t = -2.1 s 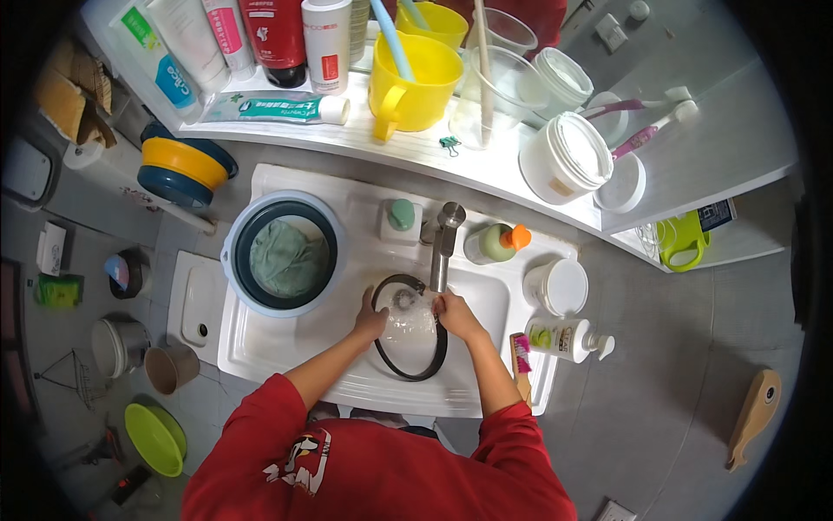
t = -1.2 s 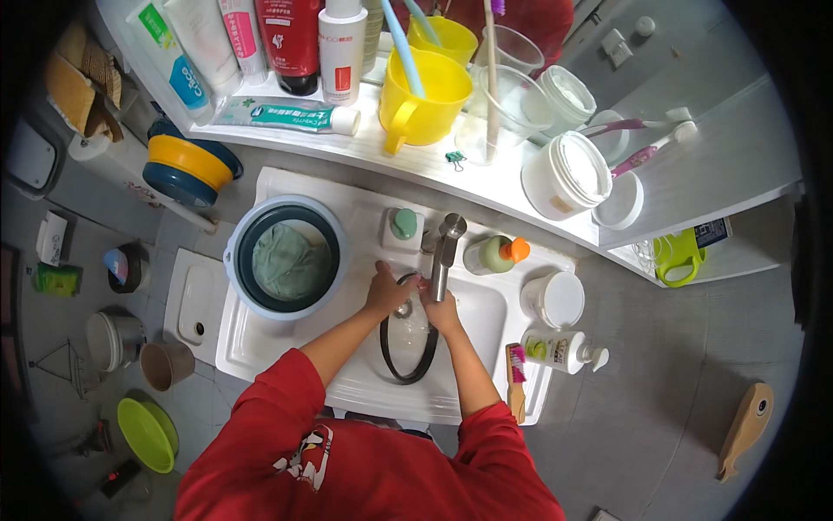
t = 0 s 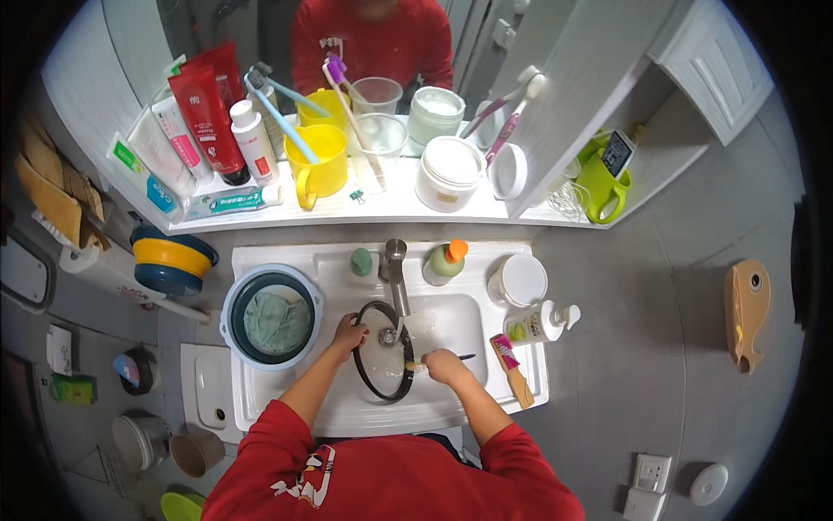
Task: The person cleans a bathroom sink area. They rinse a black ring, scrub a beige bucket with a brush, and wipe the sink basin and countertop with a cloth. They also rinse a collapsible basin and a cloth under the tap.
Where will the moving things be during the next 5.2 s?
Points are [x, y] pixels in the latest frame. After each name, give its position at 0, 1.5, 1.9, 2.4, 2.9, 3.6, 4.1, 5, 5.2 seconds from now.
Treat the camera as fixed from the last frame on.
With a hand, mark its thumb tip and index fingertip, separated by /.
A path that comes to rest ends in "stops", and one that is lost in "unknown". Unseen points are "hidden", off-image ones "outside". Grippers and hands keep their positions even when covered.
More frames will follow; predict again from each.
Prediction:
black plastic ring: [384, 350] [381, 350] [376, 355] [402, 373] [420, 368] [390, 345] [363, 342] [379, 361] [366, 360]
slim cleaning brush: [436, 362] [553, 146] [552, 176] stops
left hand: [363, 327]/[359, 316] [362, 335]/[350, 319] [344, 337]/[347, 332] [356, 349]/[362, 352] [409, 322]/[401, 322] [353, 354]/[356, 357] [333, 366]/[338, 367] [345, 358]/[336, 349] [381, 381]/[373, 370]
right hand: [419, 363]/[411, 356] [563, 125]/[569, 118] [487, 256]/[480, 253] [393, 311]/[393, 311] [436, 313]/[444, 316] [428, 318]/[429, 315] [391, 310]/[395, 306] [418, 344]/[425, 345] [413, 345]/[418, 345]

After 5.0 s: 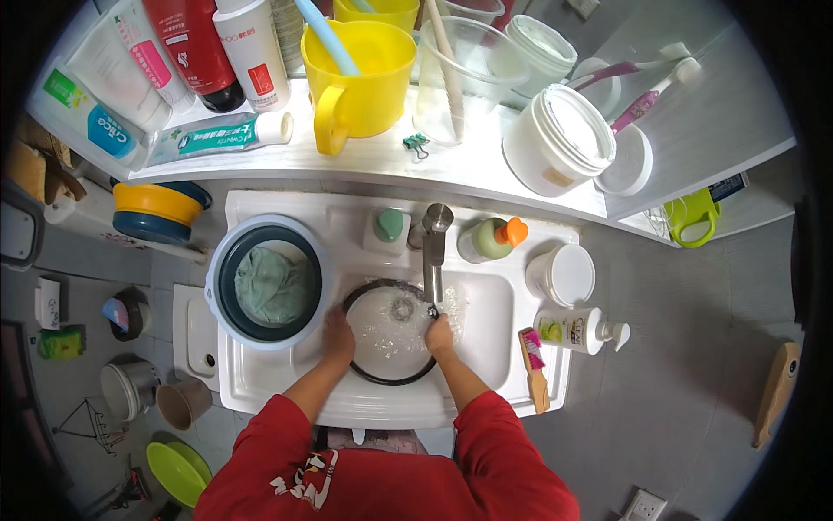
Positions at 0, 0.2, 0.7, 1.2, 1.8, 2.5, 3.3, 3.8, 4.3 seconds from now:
black plastic ring: [389, 332] [375, 331] [391, 330] [373, 345] [363, 336] [365, 328] [370, 339] [390, 351] [418, 345]
left hand: [351, 326]/[342, 314] [391, 360]/[382, 346] [394, 383]/[381, 370] [363, 339]/[367, 360] [354, 307]/[370, 324] [337, 297]/[354, 305] [343, 305]/[366, 311] [325, 318]/[348, 324] [346, 371]/[357, 367]
right hand: [435, 318]/[441, 319] [429, 318]/[434, 318] [428, 317]/[438, 310] [439, 310]/[434, 313] [409, 307]/[401, 310] [414, 319]/[405, 324] [449, 289]/[445, 270] [453, 335]/[447, 324] [478, 341]/[477, 339]

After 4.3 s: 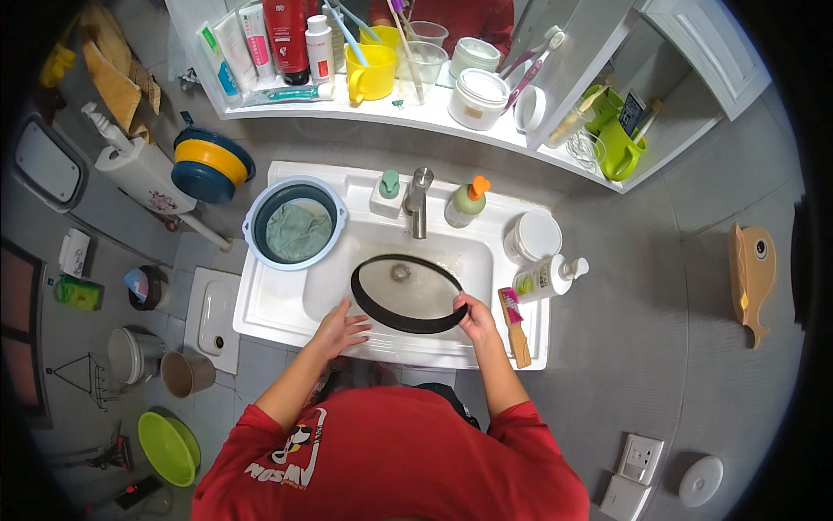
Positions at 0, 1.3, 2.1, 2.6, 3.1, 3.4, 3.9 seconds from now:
black plastic ring: [410, 294] [363, 330] [390, 328] [207, 379] [151, 440] [138, 432] [161, 445]
wooden scrub brush with pink bristles: [514, 326] [514, 326] [513, 320] [360, 295] [189, 335] [172, 290] [166, 297]
left hand: [346, 301]/[356, 305] [341, 337]/[346, 320] [369, 358]/[372, 345] [213, 419]/[202, 409] [161, 461]/[153, 456] [147, 452]/[141, 449] [165, 457]/[164, 460]
right hand: [461, 293]/[461, 292] [373, 340]/[374, 336] [509, 341]/[526, 333] [397, 335]/[403, 307] [193, 297]/[189, 295] [172, 283]/[167, 281] [164, 272]/[165, 274]

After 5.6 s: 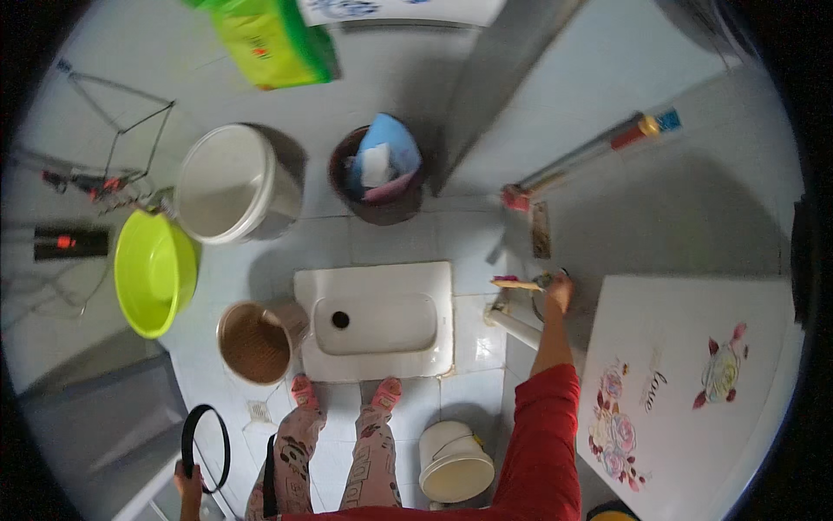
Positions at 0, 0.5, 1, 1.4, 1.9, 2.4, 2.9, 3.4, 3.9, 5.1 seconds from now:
black plastic ring: [206, 449] [214, 453] [180, 454] [166, 458] [190, 471] [207, 493] [209, 505] [199, 506] [187, 499] hidden
beige bucket: [259, 341] [259, 341] [252, 344] [151, 399] [154, 427] [174, 451] [178, 467] [167, 468] [164, 460] [143, 477]
lime green basin: [155, 272] [155, 272] [155, 272] [155, 272] [155, 272] [156, 271] [117, 314] hidden hidden [89, 102]
left hand: [196, 467]/[191, 467] [213, 475]/[209, 477] [183, 464]/[183, 458] [162, 450]/[166, 446] [177, 463]/[177, 462] [198, 487]/[200, 489] [200, 496]/[205, 500] [187, 489]/[192, 493] [190, 484]/[195, 487] [162, 474]/[166, 478]
right hand: [554, 278]/[555, 276] [332, 361]/[342, 345] [298, 353]/[303, 355] [197, 402]/[203, 401] [173, 366]/[181, 364] [196, 294]/[198, 295] [121, 304]/[126, 299] unknown

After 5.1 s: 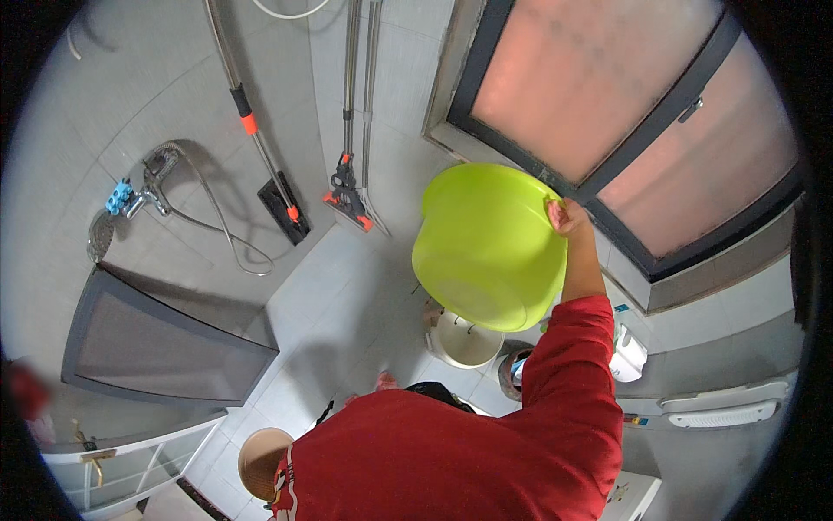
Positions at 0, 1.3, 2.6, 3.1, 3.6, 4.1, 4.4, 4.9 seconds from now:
black plastic ring: hidden [279, 415] outside outside outside outside outside outside
beige bucket: [265, 462] [330, 421] outside outside outside outside outside outside
left hand: [281, 465]/[280, 468] [290, 420]/[291, 416] outside outside outside outside outside outside
right hand: [563, 197]/[555, 201] [436, 507]/[439, 502] outside outside outside outside outside outside

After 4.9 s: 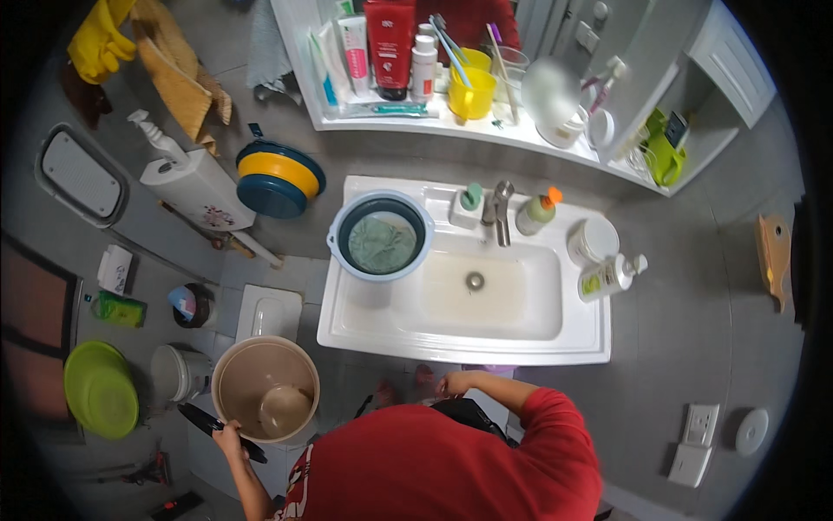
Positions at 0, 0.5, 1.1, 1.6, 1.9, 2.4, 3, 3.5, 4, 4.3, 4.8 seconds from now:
black plastic ring: [221, 434] [205, 415] [225, 431] [232, 460] [235, 473] [251, 474] [251, 477] [265, 496] [278, 503] [271, 511] [280, 512]
beige bucket: [265, 389] [262, 390] [272, 397] [280, 424] [282, 432] [286, 426] [284, 428] [293, 444] [294, 451] [295, 459] [297, 459]
metal drain strainer: [475, 280] [475, 280] [475, 280] [475, 280] [475, 280] [476, 282] [411, 247] [350, 279] [467, 282] stops
left hand: [235, 422]/[229, 426] [227, 411]/[219, 414] [242, 424]/[235, 426] [249, 452]/[248, 453] [252, 465]/[251, 466] [261, 466]/[259, 465] [267, 467]/[262, 464] [282, 484]/[278, 486] [285, 492]/[281, 490] [283, 501]/[278, 498] [286, 502]/[283, 500]
right hand: [444, 398]/[436, 397] [441, 426]/[440, 428] [419, 383]/[410, 383] [498, 307]/[507, 304] [473, 303]/[473, 293] [471, 303]/[469, 291] [418, 252]/[414, 247] [373, 278]/[366, 276] [468, 291]/[468, 288] [463, 305]/[464, 299] [352, 358]/[335, 345]

